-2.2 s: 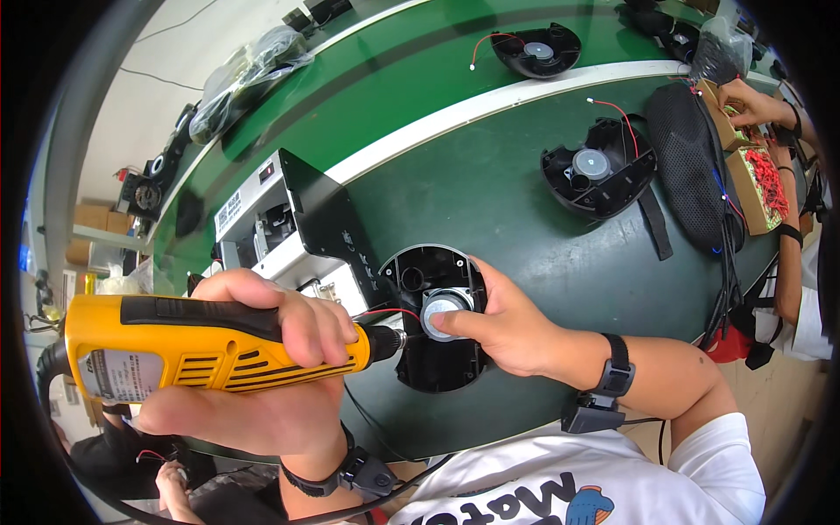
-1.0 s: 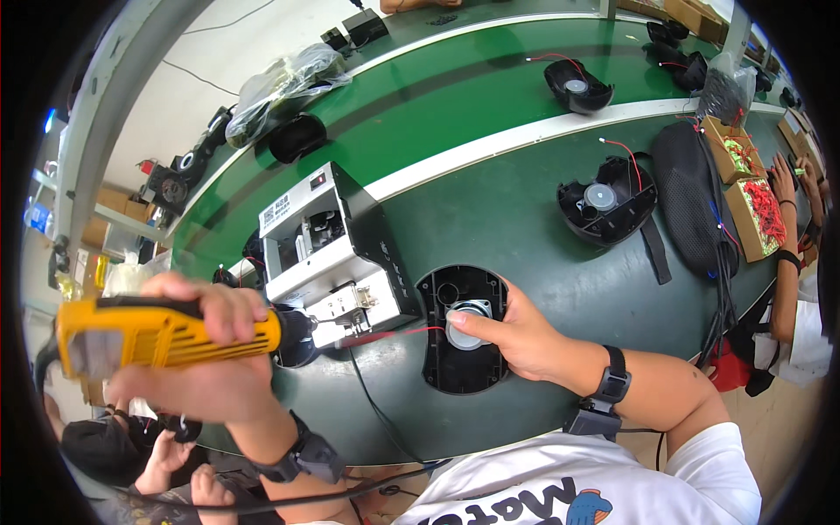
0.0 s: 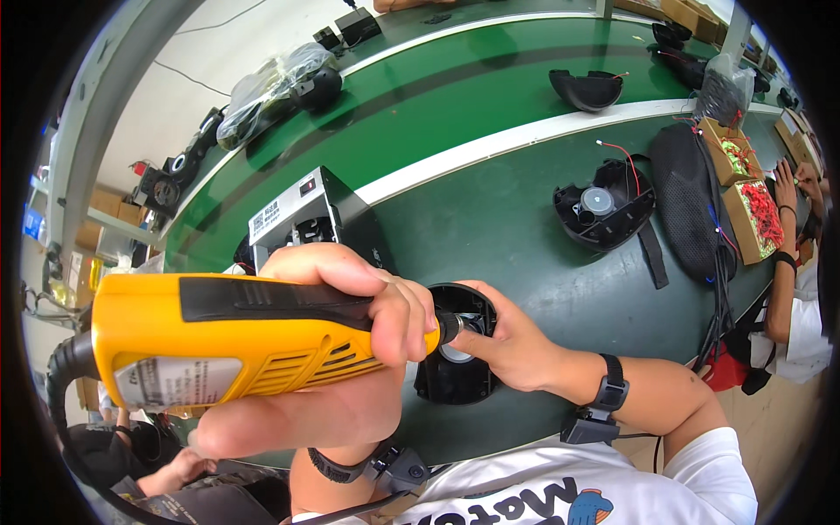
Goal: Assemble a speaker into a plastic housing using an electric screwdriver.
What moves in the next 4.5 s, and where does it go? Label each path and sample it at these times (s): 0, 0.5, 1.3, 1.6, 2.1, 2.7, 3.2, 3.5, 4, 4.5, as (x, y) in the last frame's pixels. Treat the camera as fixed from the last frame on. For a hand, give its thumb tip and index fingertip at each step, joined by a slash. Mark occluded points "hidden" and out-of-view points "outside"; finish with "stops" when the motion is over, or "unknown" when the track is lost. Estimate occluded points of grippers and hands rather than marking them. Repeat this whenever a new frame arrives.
yellow electric screwdriver: (269, 335) (308, 375) (142, 420) (164, 370) stops
black plastic housing with speaker: (455, 344) (465, 341) (468, 268) (464, 118) (454, 111) (455, 120) stops
left hand: (191, 466)/(347, 271) (322, 499)/(419, 287) outside/(164, 312) (313, 491)/(339, 474) (478, 398)/(473, 385) (322, 427)/(316, 423) outside outside (363, 524)/(354, 514) (263, 413)/(244, 411)
right hand: (448, 339)/(441, 296) (446, 334)/(440, 292) (465, 256)/(465, 237) (471, 99)/(505, 112) (474, 122)/(517, 109) (471, 136)/(504, 110) (474, 152)/(498, 122) (470, 158)/(493, 126) (465, 174)/(488, 137) (463, 291)/(490, 285)

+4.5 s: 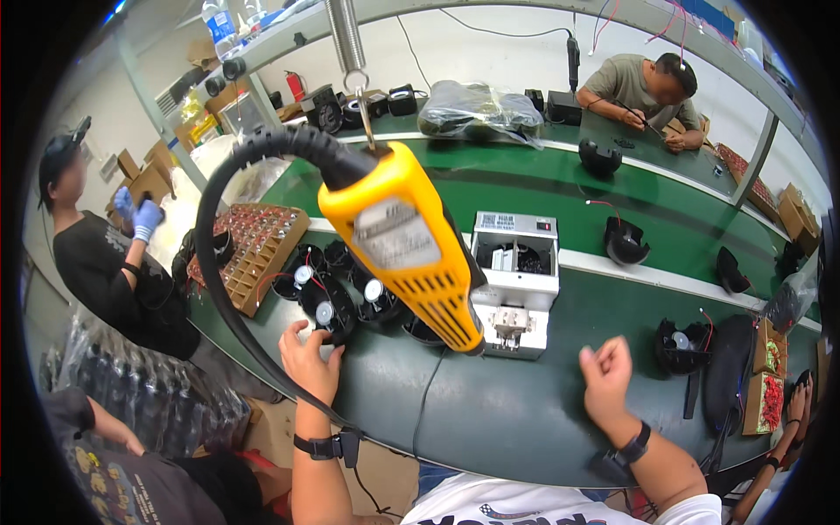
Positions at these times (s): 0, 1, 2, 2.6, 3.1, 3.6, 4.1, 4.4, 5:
yellow electric screwdriver: (407, 249) (407, 249) (407, 249) (407, 249) (407, 249) (504, 261) (494, 265) (541, 319) (528, 303)
black plastic housing with speaker: (327, 310) (526, 395) (571, 394) (570, 395) (568, 394) (566, 379) (566, 375) (560, 375) (558, 374)
left hand: (337, 353)/(325, 340) (511, 430)/(527, 389) (544, 417)/(568, 381) (547, 414)/(570, 380) (386, 338)/(404, 323) (528, 234)/(535, 204) (512, 237)/(536, 235) (596, 289)/(591, 277) (575, 309)/(590, 288)
right hand: (580, 355)/(598, 360) (521, 407)/(518, 365) (573, 410)/(552, 367) (567, 407)/(552, 366) (570, 395)/(554, 368) (569, 383)/(561, 357) (568, 373)/(562, 350) stops

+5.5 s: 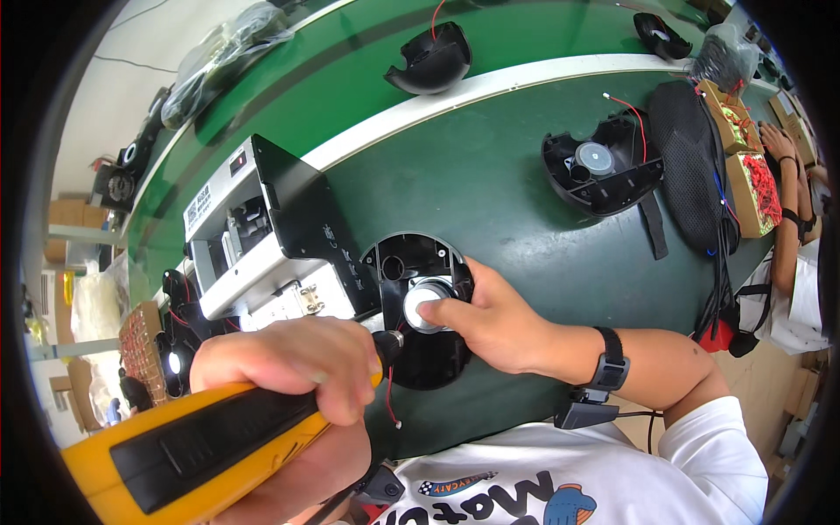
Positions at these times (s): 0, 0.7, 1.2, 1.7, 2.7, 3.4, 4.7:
yellow electric screwdriver: (223, 440) (187, 496) (133, 403) (144, 439) (113, 394) (113, 394) (103, 433)
black plastic housing with speaker: (420, 310) (425, 329) (444, 322) (428, 326) (431, 359) (443, 358) (434, 347)
left hand: outside/(278, 363) outside/(206, 470) (112, 507)/(119, 348) unknown
right hand: (419, 308)/(409, 276) (426, 326)/(410, 280) (434, 306)/(422, 281) (422, 327)/(409, 284) (438, 393)/(408, 304) (431, 366)/(413, 309) (425, 348)/(415, 306)

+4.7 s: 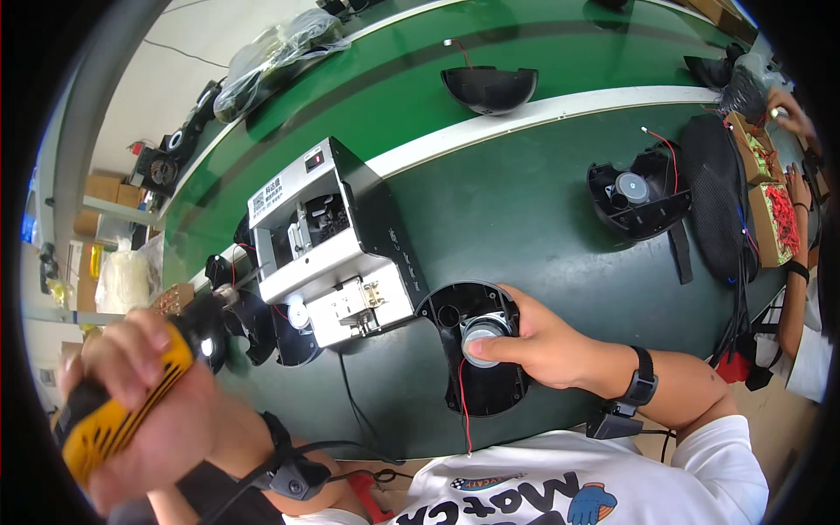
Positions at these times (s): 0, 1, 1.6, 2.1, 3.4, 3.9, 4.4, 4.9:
yellow electric screwdriver: (134, 391) (192, 409) (261, 327) (281, 315) (164, 412) stops
black plastic housing with speaker: (478, 348) (478, 345) (490, 348) (496, 348) (417, 91) (418, 106) (449, 84) (449, 84)
black plastic housing with speaker: hidden hidden hidden hidden (217, 394) (249, 368) (332, 391) (470, 366)
left hand: (122, 517)/(72, 345) (120, 496)/(148, 298) (210, 462)/(378, 236) (262, 475)/(433, 254) (192, 441)/(190, 408) (268, 376)/(244, 389) (369, 456)/(301, 421) (468, 415)/(459, 370)
right hand: (471, 347)/(463, 311) (472, 344)/(467, 310) (471, 345)/(462, 313) (474, 347)/(460, 316) (411, 72)/(436, 85) (414, 88)/(437, 55) (371, 398)/(366, 356) (461, 379)/(450, 312)

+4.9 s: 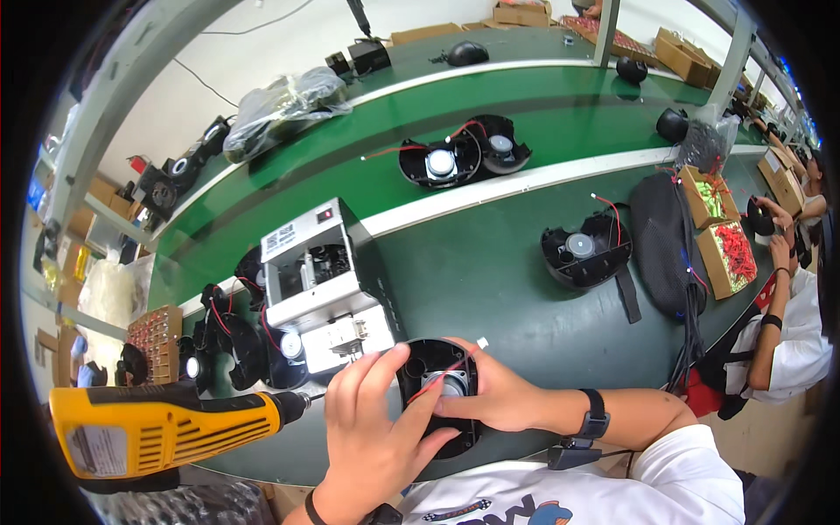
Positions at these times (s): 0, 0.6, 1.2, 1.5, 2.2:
yellow electric screwdriver: (168, 428) (168, 428) (157, 403) (175, 355) (254, 410)
black plastic housing with speaker: (440, 396) (453, 391) (446, 378) (451, 365) (442, 364)
left hand: (439, 437)/(431, 391) (443, 408)/(435, 369) (155, 422)/(117, 363) (175, 354)/(187, 297) (225, 474)/(303, 339)
right hand: (433, 403)/(423, 350) (445, 395)/(431, 345) (441, 379)/(432, 344) (444, 363)/(436, 333) (436, 360)/(433, 334)

